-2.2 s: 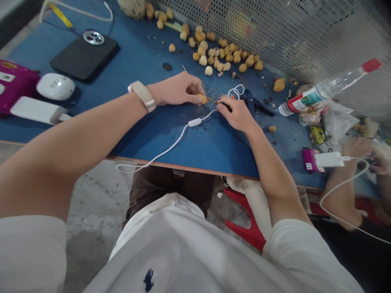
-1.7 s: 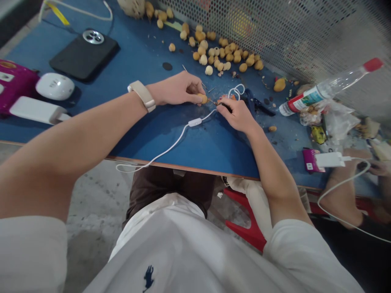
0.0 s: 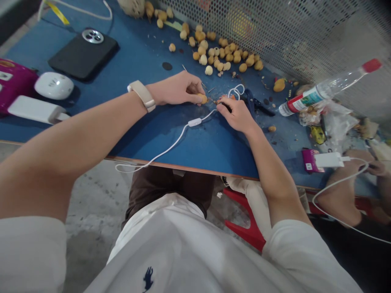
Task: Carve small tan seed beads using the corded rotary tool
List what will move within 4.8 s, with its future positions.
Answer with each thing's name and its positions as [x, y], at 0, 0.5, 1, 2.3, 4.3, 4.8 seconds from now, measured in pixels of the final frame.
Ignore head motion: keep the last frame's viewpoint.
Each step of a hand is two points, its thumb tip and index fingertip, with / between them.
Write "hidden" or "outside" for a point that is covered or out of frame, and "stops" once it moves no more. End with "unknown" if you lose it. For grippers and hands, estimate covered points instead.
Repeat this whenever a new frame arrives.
left hand: [206, 106]/[206, 102] [206, 105]/[205, 101] [204, 107]/[204, 101] [204, 105]/[205, 101] [205, 113]/[203, 111] [204, 106]/[198, 101]

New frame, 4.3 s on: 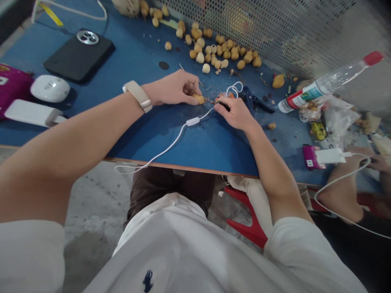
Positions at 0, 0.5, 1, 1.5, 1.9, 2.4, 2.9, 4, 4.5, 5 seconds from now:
left hand: [203, 111]/[201, 110] [202, 104]/[196, 100] [202, 104]/[196, 100] [204, 105]/[196, 100] [204, 105]/[198, 100] [204, 104]/[198, 100] [206, 103]/[198, 100] [205, 102]/[197, 99] [205, 101]/[198, 98] [208, 104]/[199, 98]

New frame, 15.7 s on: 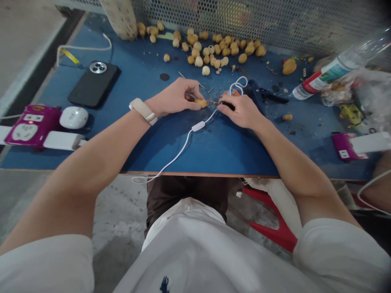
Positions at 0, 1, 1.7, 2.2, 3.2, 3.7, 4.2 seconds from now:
black corded rotary tool: [227, 104] [227, 105] [228, 105] [230, 103] [228, 110] stops
right hand: [213, 108]/[214, 109] [213, 108]/[214, 109] [214, 108]/[215, 109] [218, 104]/[216, 109] [215, 116]/[218, 107] [220, 115]/[216, 112] [218, 117]/[216, 113]

